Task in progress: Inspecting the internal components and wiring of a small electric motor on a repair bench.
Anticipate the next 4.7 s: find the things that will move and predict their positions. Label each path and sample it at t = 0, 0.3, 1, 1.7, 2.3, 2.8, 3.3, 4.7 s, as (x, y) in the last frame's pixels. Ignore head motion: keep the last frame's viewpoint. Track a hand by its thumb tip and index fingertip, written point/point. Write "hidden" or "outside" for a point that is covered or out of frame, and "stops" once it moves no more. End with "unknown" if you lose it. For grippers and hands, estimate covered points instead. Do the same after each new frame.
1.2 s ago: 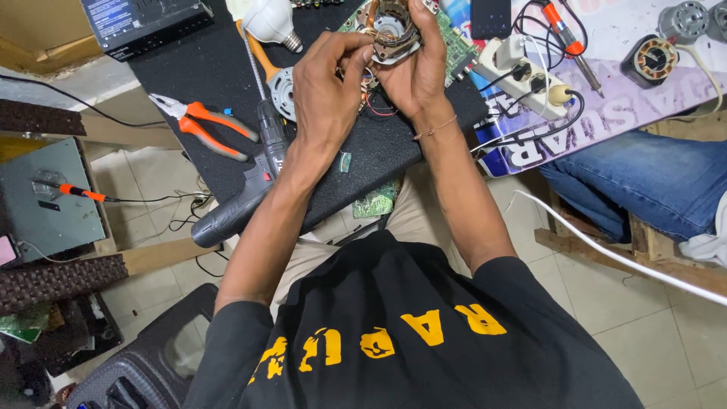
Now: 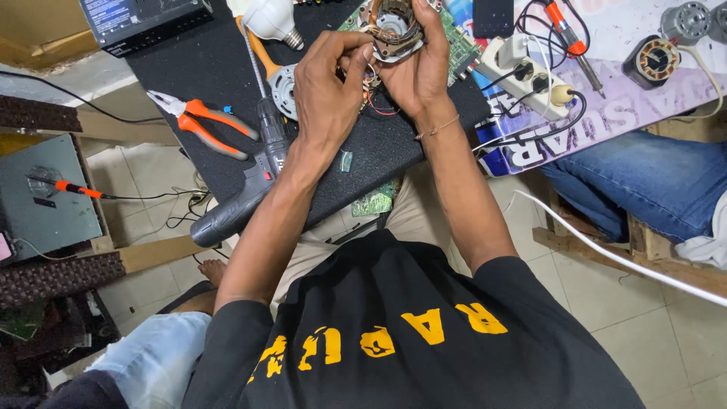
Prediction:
left hand: (365, 48)/(370, 45) (365, 47)/(368, 42) (367, 48)/(370, 43) (366, 49)/(369, 47) (367, 50)/(370, 46) (368, 54)/(374, 46) (375, 55)/(381, 50) (345, 34)/(345, 26)

